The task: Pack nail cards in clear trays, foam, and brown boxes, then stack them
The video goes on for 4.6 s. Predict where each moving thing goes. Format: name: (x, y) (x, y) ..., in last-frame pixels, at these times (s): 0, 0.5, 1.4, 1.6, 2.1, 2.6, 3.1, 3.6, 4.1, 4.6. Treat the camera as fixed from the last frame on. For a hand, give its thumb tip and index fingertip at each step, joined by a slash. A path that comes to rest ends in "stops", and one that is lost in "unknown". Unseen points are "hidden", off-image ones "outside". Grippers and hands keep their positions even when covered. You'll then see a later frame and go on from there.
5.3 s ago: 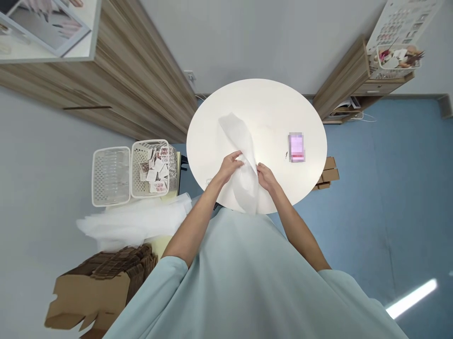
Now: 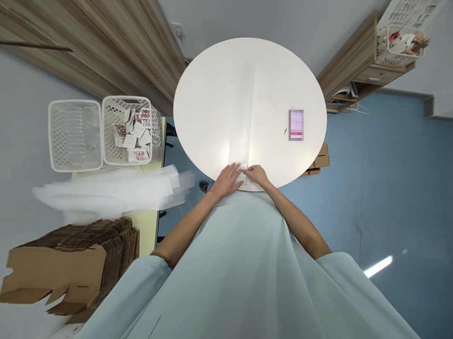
white foam sheet: (241, 130) (239, 127) (238, 125) (237, 123) (236, 120) (237, 127) (237, 127) (236, 128) (238, 128) (239, 140)
left hand: (243, 181)/(245, 170) (237, 183)/(246, 169) (236, 168)/(233, 161) (235, 163)/(229, 158) (236, 162)/(244, 152) (238, 170)/(242, 159) (235, 160)/(234, 161) (233, 155)/(231, 144) (235, 160)/(239, 150) (239, 173)/(238, 162)
right hand: (243, 170)/(251, 175) (250, 168)/(253, 175) (247, 164)/(248, 164) (247, 161)/(249, 161) (245, 160)/(242, 151) (243, 172)/(241, 157) (245, 159)/(245, 159) (244, 152)/(243, 140) (243, 164)/(240, 148) (245, 171)/(244, 161)

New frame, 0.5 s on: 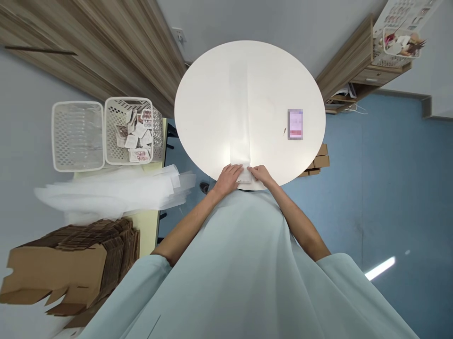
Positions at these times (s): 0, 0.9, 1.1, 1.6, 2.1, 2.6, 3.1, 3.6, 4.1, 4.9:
white foam sheet: (239, 127) (238, 125) (237, 123) (236, 120) (237, 126) (237, 127) (236, 128) (238, 128) (239, 139) (240, 136)
left hand: (238, 182)/(246, 169) (237, 168)/(233, 160) (235, 163)/(229, 157) (236, 161)/(244, 151) (238, 170)/(242, 158) (235, 159)/(234, 160) (233, 155)/(231, 143) (235, 159)/(239, 149) (240, 172)/(238, 161) (235, 155)/(235, 140)
right hand: (250, 167)/(253, 175) (247, 163)/(248, 163) (247, 160)/(249, 161) (245, 159)/(242, 151) (243, 171)/(241, 156) (245, 158)/(245, 159) (244, 151)/(243, 140) (243, 163)/(240, 148) (245, 170)/(244, 160) (244, 153)/(242, 141)

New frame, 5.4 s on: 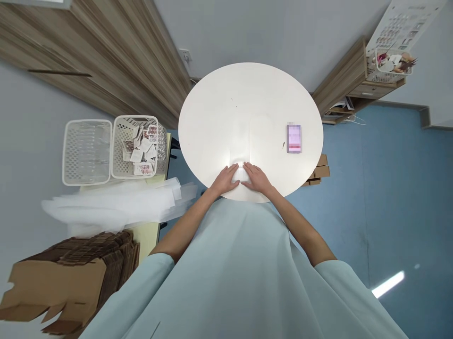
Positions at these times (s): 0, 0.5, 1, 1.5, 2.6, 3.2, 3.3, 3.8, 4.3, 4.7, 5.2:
white foam sheet: (240, 160) (239, 160) (239, 156) (237, 155) (240, 164) (240, 169) (240, 176) (238, 170) (237, 168) (223, 173) (215, 173)
left hand: (239, 181)/(240, 166) (239, 181)/(237, 172) (233, 168)/(230, 166) (235, 169)/(239, 161) (235, 170)/(233, 172) (238, 181)/(242, 170) (241, 189)/(241, 175) (239, 174)/(235, 173) (235, 171)/(224, 165) (217, 175)/(214, 172) (208, 176)/(206, 174)
right hand: (242, 182)/(242, 166) (245, 179)/(244, 172) (246, 166)/(247, 163) (245, 169)/(237, 163) (245, 165)/(246, 159) (243, 182)/(240, 171) (243, 187)/(240, 176) (244, 170)/(243, 169) (245, 165)/(242, 162) (226, 179)/(227, 179) (220, 181)/(219, 177)

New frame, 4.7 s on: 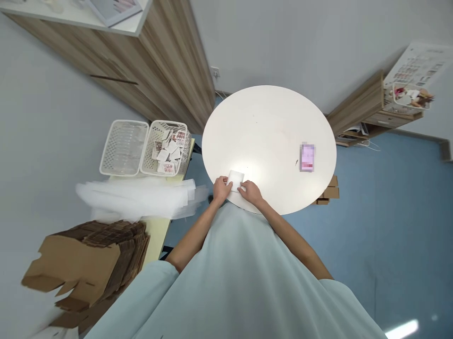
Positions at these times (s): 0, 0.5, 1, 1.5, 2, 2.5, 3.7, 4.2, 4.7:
white foam sheet: (236, 181) (228, 180) stops
brown cardboard mailer box: (72, 266) (72, 266) (72, 266) (71, 270) (73, 269) (74, 270) (232, 171) (268, 168) (264, 169)
left hand: (230, 182)/(228, 179) (223, 182)/(221, 180) (202, 192)/(202, 188) (112, 266)/(109, 261) (103, 270)/(115, 263) (94, 279)/(107, 268) (232, 199)/(248, 194) (265, 191)/(274, 189) (247, 192)/(253, 182)
right hand: (239, 188)/(239, 187) (233, 188)/(232, 184) (223, 197)/(224, 187) (142, 241)/(143, 231) (112, 272)/(109, 266) (127, 268)/(128, 266) (264, 186)/(266, 184) (288, 185)/(288, 185) (280, 170)/(284, 163)

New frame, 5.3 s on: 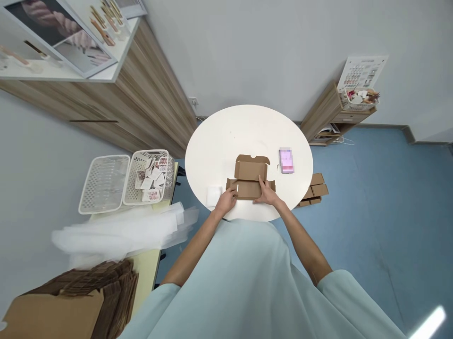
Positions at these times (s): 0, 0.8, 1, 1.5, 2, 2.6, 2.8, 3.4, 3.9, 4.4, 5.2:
white foam sheet: (214, 196) (214, 196) (214, 196) (214, 196) (214, 196) (214, 196) (214, 196) (214, 196) (215, 196) (233, 187) (254, 187)
left hand: (234, 199)/(238, 195) (228, 191)/(226, 184) (231, 190)/(230, 190) (236, 192)/(236, 192) (235, 192)/(236, 191) (237, 193)/(239, 192) (237, 193)/(239, 192) (240, 193)/(239, 194) (217, 200)/(206, 200) (231, 190)/(223, 192) (250, 191)/(248, 188)
right hand: (252, 202)/(258, 175) (253, 200)/(258, 176) (253, 201)/(258, 176) (252, 202)/(257, 177) (275, 191)/(276, 190) (264, 192)/(265, 195) (264, 190)/(265, 193) (268, 191)/(268, 193) (269, 192)/(269, 197) (261, 192)/(262, 192) (260, 192)/(260, 189)

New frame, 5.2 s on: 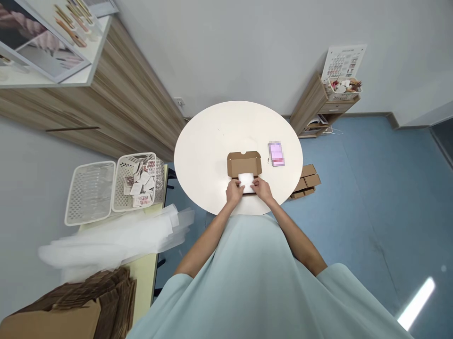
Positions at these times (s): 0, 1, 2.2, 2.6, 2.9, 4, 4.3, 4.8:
brown cardboard mailer box: (244, 170) (245, 169) (244, 179) (244, 182) (244, 185) (246, 184) (248, 192) (247, 194)
left hand: (243, 186)/(240, 183) (234, 172)/(230, 168) (234, 190)/(226, 174) (231, 193)/(233, 184) (231, 198)/(236, 192) (234, 195)/(232, 188) (234, 188)/(233, 189) (235, 197)/(232, 197)
right hand: (252, 186)/(252, 184) (257, 173)/(257, 172) (257, 187)/(259, 173) (259, 191)/(257, 183) (259, 198)/(256, 191) (259, 193)/(257, 188) (262, 185)/(261, 192) (261, 193)/(262, 196)

